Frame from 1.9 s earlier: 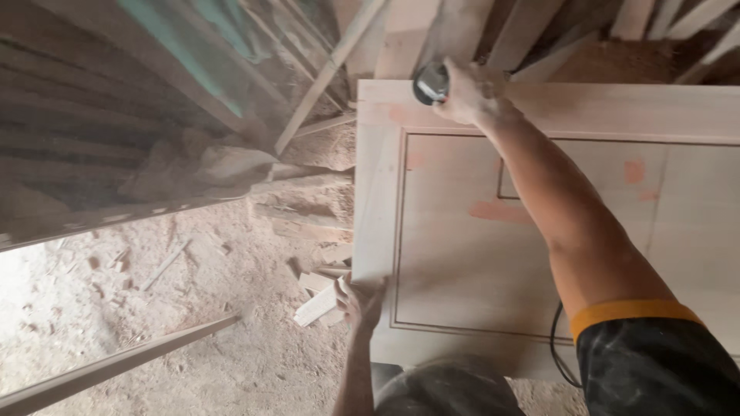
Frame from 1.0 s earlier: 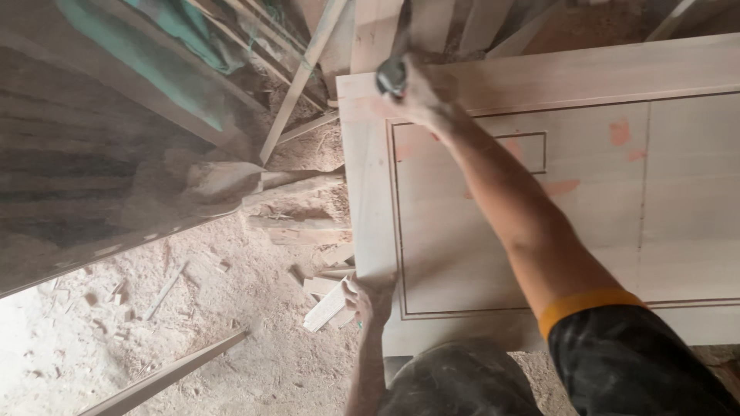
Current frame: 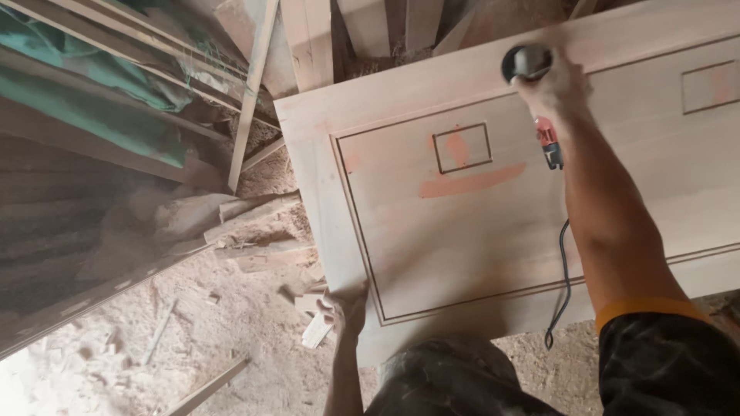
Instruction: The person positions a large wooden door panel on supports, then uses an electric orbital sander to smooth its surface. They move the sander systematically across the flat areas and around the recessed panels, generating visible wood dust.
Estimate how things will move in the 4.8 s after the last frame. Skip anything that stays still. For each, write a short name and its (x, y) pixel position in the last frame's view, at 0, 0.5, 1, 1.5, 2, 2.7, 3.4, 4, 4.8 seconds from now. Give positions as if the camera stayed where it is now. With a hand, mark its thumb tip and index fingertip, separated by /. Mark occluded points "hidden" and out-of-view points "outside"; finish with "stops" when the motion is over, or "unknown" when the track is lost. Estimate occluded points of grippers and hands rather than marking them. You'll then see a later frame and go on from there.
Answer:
corded electric disc sander: (533, 69) (330, 122) (344, 112) (529, 68) (688, 29) (492, 76) (622, 16) outside (549, 48)
left hand: (369, 286)/(323, 294) (371, 283)/(328, 289) (370, 282)/(325, 287) (356, 272)/(319, 292) (351, 280)/(307, 298) (396, 266)/(362, 283) (463, 261)/(427, 265) (460, 263)/(425, 266) (459, 262)/(421, 267)
right hand: (506, 88)/(536, 60) (337, 142)/(341, 104) (356, 133)/(354, 99) (520, 92)/(547, 45) (668, 52)/(705, 16) (492, 95)/(500, 58) (614, 38)/outside outside (547, 67)/(558, 35)

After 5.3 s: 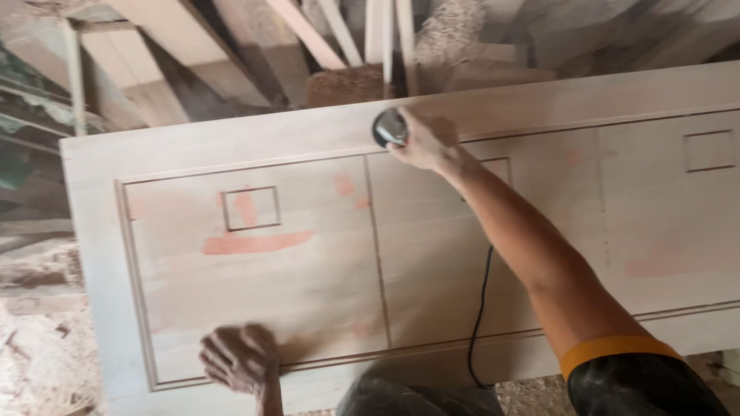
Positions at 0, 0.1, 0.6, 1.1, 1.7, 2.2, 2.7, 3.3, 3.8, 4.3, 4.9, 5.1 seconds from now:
corded electric disc sander: (393, 129) (433, 127) (599, 107) (737, 98) (560, 107) (490, 101) (662, 73) outside (603, 89) (706, 98) outside outside
left hand: (252, 331)/(218, 335) (269, 336)/(236, 344) (348, 326)/(315, 332) (351, 319)/(320, 321) (527, 244)/(498, 221) (558, 123)/(546, 120) (718, 104)/(704, 103) outside (641, 139)/(629, 127) outside/(723, 138) outside outside
right hand: (392, 151)/(398, 111) (428, 145)/(438, 103) (589, 124)/(608, 96) (714, 112)/outside (551, 119)/(560, 87) (498, 102)/(503, 85) (663, 78)/(684, 50) outside (614, 97)/(619, 87) (725, 104)/(739, 79) outside outside

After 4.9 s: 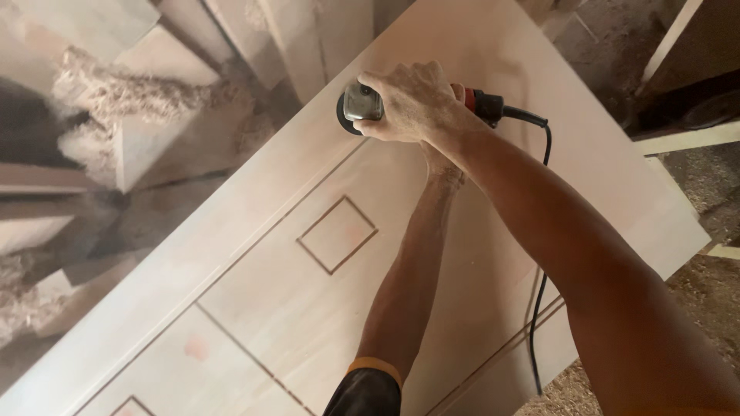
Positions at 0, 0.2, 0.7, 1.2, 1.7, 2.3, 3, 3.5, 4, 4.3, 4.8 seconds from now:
corded electric disc sander: (367, 105) (396, 75) (466, 7) outside (303, 158) (267, 161) outside outside (336, 92) (241, 230) (226, 404)
left hand: (466, 99)/(454, 84) (496, 71)/(480, 57) (553, 35)/(529, 26) (553, 38)/(528, 23) (391, 178)/(372, 165) (354, 159)/(356, 145) (516, 18)/(511, 17) (550, 16)/(547, 18) (411, 135)/(400, 119) (320, 254)/(317, 227) (324, 388)/(324, 373)
right hand: (362, 127)/(368, 83) (392, 97)/(398, 52) (456, 27)/outside (465, 6)/outside (296, 180)/(303, 145) (268, 177)/(272, 148) (422, 5)/outside outside (330, 110)/(339, 82) (251, 258)/(234, 219) outside

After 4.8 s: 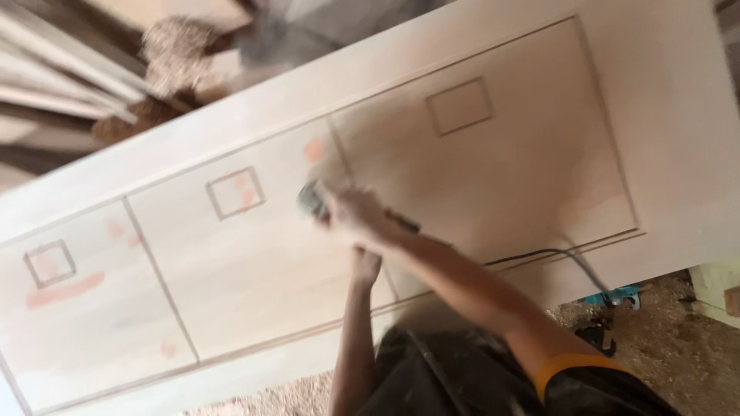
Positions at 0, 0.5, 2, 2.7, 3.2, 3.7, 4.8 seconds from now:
corded electric disc sander: (317, 201) (300, 168) (440, 93) (548, 91) (370, 169) (544, 146) (527, 219)
left hand: (379, 239)/(381, 231) (364, 193)/(357, 182) (504, 145)/(496, 137) (584, 154)/(577, 145) (424, 198)/(417, 188) (582, 206)/(574, 193) (569, 268)/(565, 250)
right hand: (313, 219)/(318, 189) (293, 186)/(304, 154) (427, 98)/(449, 68) (538, 96)/(573, 80) (367, 180)/(373, 159) (540, 158)/(557, 150) (520, 231)/(543, 205)

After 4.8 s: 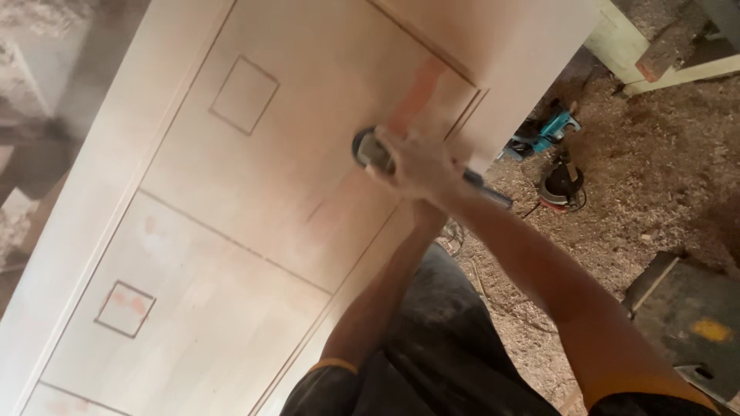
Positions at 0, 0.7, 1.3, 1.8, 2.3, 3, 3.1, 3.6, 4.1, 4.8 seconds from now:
corded electric disc sander: (377, 151) (436, 84) (319, 232) (409, 117) (322, 199) (375, 176) (401, 145) (382, 160) (277, 335) (263, 328)
left hand: (442, 168)/(435, 151) (507, 128)/(491, 113) (398, 246)/(384, 231) (488, 150)/(471, 135) (405, 231)/(391, 216) (458, 201)/(442, 187) (481, 173)/(464, 160) (457, 192)/(439, 182) (360, 334)/(350, 321) (346, 328)/(336, 315)
right hand: (371, 171)/(380, 130) (431, 100)/(451, 61) (321, 255)/(317, 215) (405, 136)/(420, 97) (315, 219)/(327, 181) (370, 199)/(376, 160) (394, 164)/(404, 128) (369, 176)/(387, 142) (276, 363)/(269, 326) (251, 361)/(250, 330)

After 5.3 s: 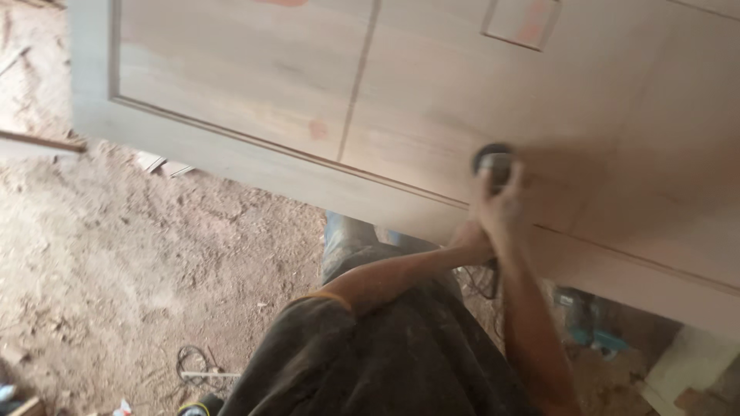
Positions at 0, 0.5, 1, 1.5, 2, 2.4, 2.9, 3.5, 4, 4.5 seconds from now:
corded electric disc sander: (496, 169) (305, 127) (340, 133) (311, 112) (337, 80) (497, 109) (329, 12) outside (350, 10) outside
left hand: (512, 233)/(506, 227) (347, 185)/(348, 179) (373, 200)/(374, 192) (337, 184)/(335, 172) (372, 162)/(370, 144) (487, 185)/(483, 162) (354, 87)/(339, 68) (263, 38)/(266, 39) (382, 92)/(380, 83) (275, 45)/(282, 46)
right hand: (486, 173)/(517, 162) (287, 136)/(313, 108) (315, 138)/(351, 121) (287, 117)/(320, 97) (321, 82)/(353, 62) (480, 93)/(519, 101) (304, 8)/outside outside outside outside

